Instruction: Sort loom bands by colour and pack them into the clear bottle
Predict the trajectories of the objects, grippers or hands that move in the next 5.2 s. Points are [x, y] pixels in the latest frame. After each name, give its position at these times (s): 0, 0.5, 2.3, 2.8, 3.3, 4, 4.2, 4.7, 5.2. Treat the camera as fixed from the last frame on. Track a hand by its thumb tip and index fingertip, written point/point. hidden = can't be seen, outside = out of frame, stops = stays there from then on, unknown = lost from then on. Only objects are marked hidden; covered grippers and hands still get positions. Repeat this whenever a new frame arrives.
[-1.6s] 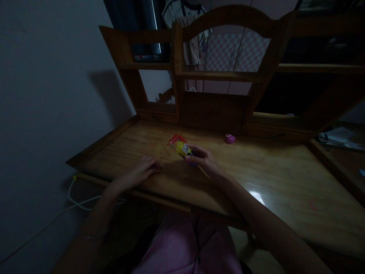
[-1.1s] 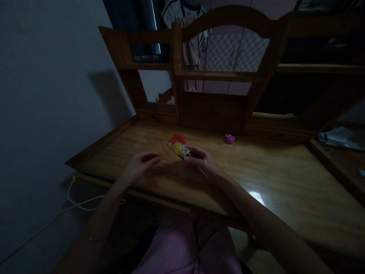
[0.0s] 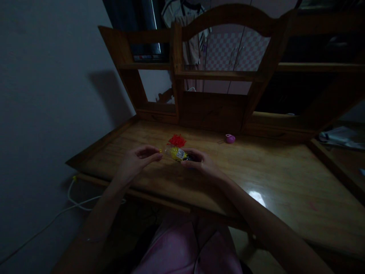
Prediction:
clear plastic bottle: [181, 155] [181, 157] [203, 142] [246, 160] [253, 140] [234, 151] stops
right hand: [183, 164]/[180, 150] [182, 166]/[178, 153] [204, 150]/[202, 137] [249, 166]/[242, 152] [256, 145]/[253, 132] [236, 159]/[234, 144] [235, 159]/[233, 144] [234, 159]/[231, 146] [234, 159]/[230, 146]

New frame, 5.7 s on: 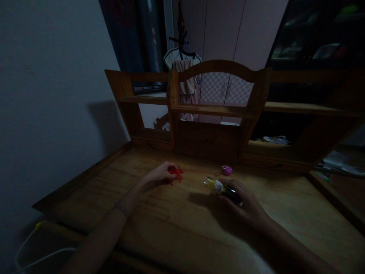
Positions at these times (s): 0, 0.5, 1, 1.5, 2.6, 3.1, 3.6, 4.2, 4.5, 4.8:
clear plastic bottle: [221, 189] [189, 176] [191, 174] [193, 172] stops
left hand: [178, 176]/[179, 173] [176, 173]/[177, 171] [180, 172]/[179, 170] [181, 168]/[180, 166] [182, 167]/[182, 162] [182, 166]/[180, 164] [182, 167]/[180, 162] [181, 162]/[185, 164] [183, 167]/[185, 165] [183, 164]/[181, 163]
right hand: [223, 196]/[219, 181] [195, 180]/[191, 172] [195, 180]/[191, 169] [195, 178]/[193, 167] stops

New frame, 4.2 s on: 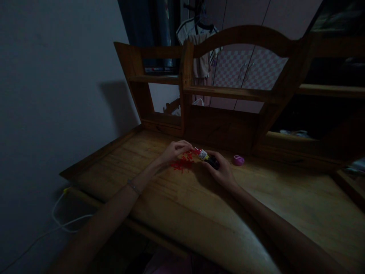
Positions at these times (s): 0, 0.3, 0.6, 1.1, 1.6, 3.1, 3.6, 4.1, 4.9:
bunch of red loom bands: [184, 161] [183, 162] [183, 162] [184, 162] [182, 163] [182, 161] [184, 158] [189, 153] [191, 152]
left hand: [192, 148]/[195, 150] [192, 153]/[195, 151] [193, 151]/[190, 149] [191, 148]/[197, 148] [189, 148]/[192, 150] [182, 161]/[185, 159] [187, 158]/[187, 153] [188, 152]/[190, 150] [190, 150]/[196, 148]

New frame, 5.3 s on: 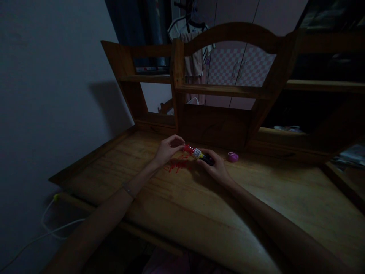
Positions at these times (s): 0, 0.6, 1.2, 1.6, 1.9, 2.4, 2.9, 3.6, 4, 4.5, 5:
clear plastic bottle: [200, 155] [200, 156] [194, 165] [195, 162] [197, 160] [199, 157] [201, 156] [204, 154] [205, 161] [209, 158] [210, 158]
bunch of red loom bands: [186, 149] [187, 152] [184, 158] [182, 161] [183, 160] [184, 157] [185, 156] [179, 162] [179, 162] [183, 167] [182, 166]
left hand: [187, 147]/[186, 143] [186, 148]/[187, 148] [190, 161]/[191, 141] [191, 160]/[193, 141] [188, 155]/[192, 143] [186, 147]/[186, 144] [187, 148]/[187, 144] [179, 139]/[183, 140] [180, 140]/[184, 142] [190, 158]/[194, 152] [186, 164]/[188, 162]
right hand: [200, 161]/[199, 152] [200, 161]/[198, 152] [195, 171]/[191, 160] [196, 168]/[192, 157] [196, 166]/[195, 154] [198, 163]/[197, 153] [200, 161]/[199, 150] [201, 162]/[214, 142] [202, 162]/[209, 154] [203, 161]/[216, 142] [205, 159]/[217, 141]

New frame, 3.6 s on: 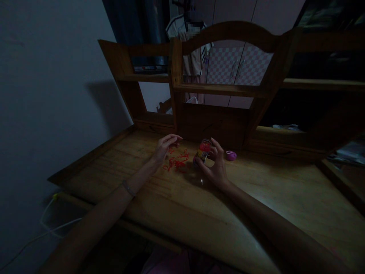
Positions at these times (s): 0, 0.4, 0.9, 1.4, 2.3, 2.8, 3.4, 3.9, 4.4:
clear plastic bottle: [202, 152] [203, 159] [207, 157] [208, 156] [208, 156] [201, 156] [196, 159] stops
bunch of red loom bands: [177, 161] [177, 161] [182, 165] [181, 164] [182, 164] [180, 163] [181, 148] [184, 147] [186, 148]
left hand: [177, 138]/[181, 139] [178, 139]/[182, 141] [189, 157]/[193, 151] [185, 163]/[187, 160] [183, 170]/[188, 170] [180, 169]/[185, 169] [184, 152]/[184, 149] [187, 150]/[186, 146] [188, 150]/[185, 146]
right hand: [199, 161]/[212, 141] [200, 161]/[207, 153] [202, 159]/[214, 141] [203, 157]/[215, 140] [203, 158]/[214, 140] [196, 162]/[201, 147] [194, 166]/[192, 152] stops

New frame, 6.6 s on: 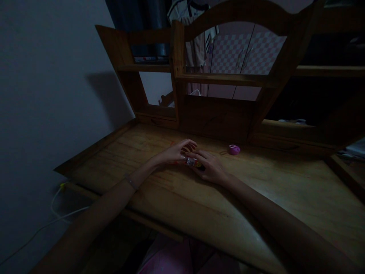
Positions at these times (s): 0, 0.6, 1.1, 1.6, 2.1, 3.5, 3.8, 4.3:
clear plastic bottle: [194, 163] [194, 162] [194, 159] [193, 161] [196, 156] [212, 145] stops
bunch of red loom bands: hidden hidden [187, 156] [186, 158] [190, 155] [212, 137] stops
left hand: [191, 161]/[198, 148] [192, 163]/[200, 150] [189, 155]/[197, 142] [187, 157]/[194, 148] [189, 151]/[196, 144] [194, 162]/[196, 161] [192, 156]/[192, 157] [187, 149]/[186, 148]
right hand: [194, 167]/[187, 154] [193, 167]/[187, 153] [193, 166]/[189, 151] [192, 167]/[188, 153] [194, 165]/[191, 149] [211, 145]/[215, 136] stops

